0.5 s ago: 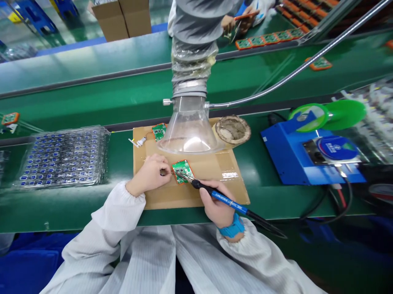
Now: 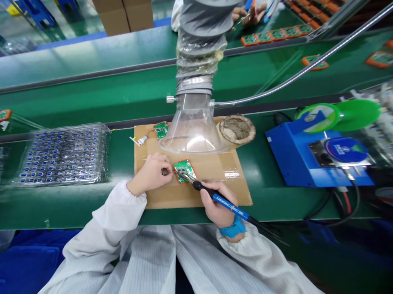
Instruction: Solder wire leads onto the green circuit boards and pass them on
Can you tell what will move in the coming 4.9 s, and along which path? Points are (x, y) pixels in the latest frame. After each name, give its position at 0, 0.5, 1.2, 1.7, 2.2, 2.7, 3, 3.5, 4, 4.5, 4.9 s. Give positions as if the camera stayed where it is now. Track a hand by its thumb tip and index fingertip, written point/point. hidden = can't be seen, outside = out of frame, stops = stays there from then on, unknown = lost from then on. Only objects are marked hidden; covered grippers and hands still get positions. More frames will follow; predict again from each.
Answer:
blue and black soldering iron: (217, 198) (218, 198) (217, 199) (221, 199) (228, 201) (235, 198) (239, 199) (236, 197) (193, 202) (195, 200) (198, 198)
green circuit board in orange casing: (184, 171) (183, 171) (183, 171) (182, 171) (185, 176) (144, 147) (44, 105) stops
green circuit board in orange casing: (161, 130) (161, 130) (161, 130) (161, 130) (161, 130) (161, 130) (159, 132) (169, 172) (175, 181) (180, 180) (180, 179)
left hand: (170, 174)/(168, 178) (171, 173)/(167, 179) (171, 174)/(168, 178) (171, 174)/(167, 179) (169, 179)/(167, 180) (132, 140)/(129, 141) (143, 128)/(140, 123) (159, 165)/(158, 168) (111, 158)/(114, 160) (45, 190)/(50, 188) (55, 190)/(62, 186)
right hand: (201, 189)/(201, 188) (202, 190)/(202, 188) (201, 190)/(201, 189) (205, 191)/(205, 189) (212, 191)/(212, 188) (222, 190)/(223, 188) (222, 190)/(223, 188) (219, 189)/(222, 183) (183, 203)/(180, 186) (184, 201)/(184, 185) (187, 198)/(188, 182)

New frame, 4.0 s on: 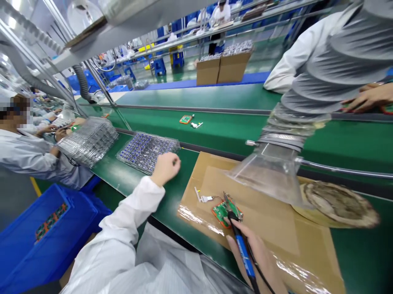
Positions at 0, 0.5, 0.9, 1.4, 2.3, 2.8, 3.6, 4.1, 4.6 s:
blue and black soldering iron: (241, 243) (246, 242) (250, 242) (247, 246) (264, 243) (266, 242) (288, 258) stops
green circuit board in orange casing: (225, 212) (232, 213) (232, 213) (233, 213) (241, 211) stops
left hand: (178, 163)/(179, 165) (129, 162)/(131, 162) (133, 165)/(137, 165) (139, 157)/(138, 158) (236, 231)/(226, 228) (233, 225)/(227, 229) (221, 210)/(219, 214) stops
right hand: (228, 236)/(230, 219) (231, 235)/(237, 220) (235, 234)/(242, 220) (235, 235)/(238, 221) (240, 228)/(248, 219) (240, 225)/(247, 220) (266, 240)/(265, 240) (263, 239)/(264, 240) (262, 239)/(265, 240)

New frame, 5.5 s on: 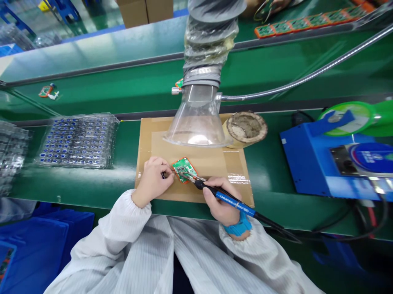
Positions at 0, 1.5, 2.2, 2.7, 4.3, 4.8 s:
blue and black soldering iron: (220, 194) (219, 195) (219, 194) (222, 195) (232, 198) (233, 193)
green circuit board in orange casing: (184, 170) (183, 169) (184, 169) (184, 170) (117, 98) (163, 158)
left hand: (171, 175)/(170, 179) (171, 175)/(170, 180) (170, 174)/(170, 180) (170, 174)/(169, 180) (121, 104)/(119, 101) (154, 160)/(152, 160)
right hand: (204, 188)/(206, 188) (206, 190)/(204, 187) (206, 188)/(204, 186) (209, 188)/(207, 186) (222, 188)/(219, 187) (222, 186)/(222, 182)

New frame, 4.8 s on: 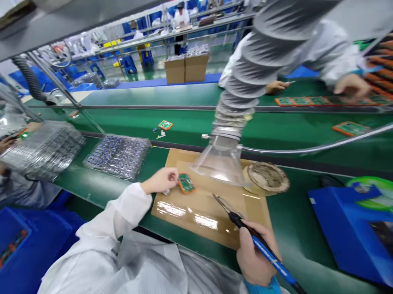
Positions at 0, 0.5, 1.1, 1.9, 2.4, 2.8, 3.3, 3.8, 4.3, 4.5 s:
blue and black soldering iron: (253, 237) (215, 225) (214, 224) (228, 226) (224, 222) (224, 220) (236, 226) (236, 233) (234, 232) (231, 232)
green circuit board in orange casing: (185, 183) (200, 200) (200, 202) (204, 200) stops
left hand: (177, 183)/(176, 183) (124, 169)/(128, 167) (107, 165)/(108, 167) (205, 218)/(197, 217) (201, 212)/(197, 213) (201, 208)/(197, 211) (191, 196)/(189, 200) stops
right hand: (242, 226)/(242, 222) (201, 216)/(204, 203) (201, 215)/(204, 204) (205, 213)/(214, 207) (204, 210)/(212, 205) (204, 209)/(210, 204) (220, 215)/(224, 210) (219, 222)/(221, 219) stops

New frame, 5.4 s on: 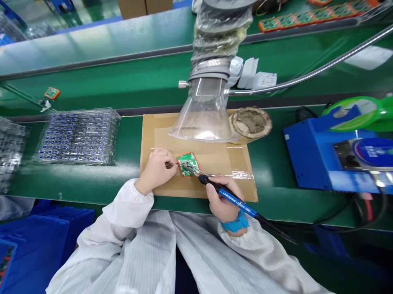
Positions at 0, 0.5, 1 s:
blue and black soldering iron: (222, 191) (232, 192) (261, 185)
green circuit board in orange casing: (187, 164) (188, 167) (138, 108)
left hand: (174, 165)/(173, 170) (174, 170)/(170, 172) (132, 108)/(129, 108)
right hand: (207, 184)/(208, 182) (217, 182)/(222, 176) (247, 173)/(250, 169)

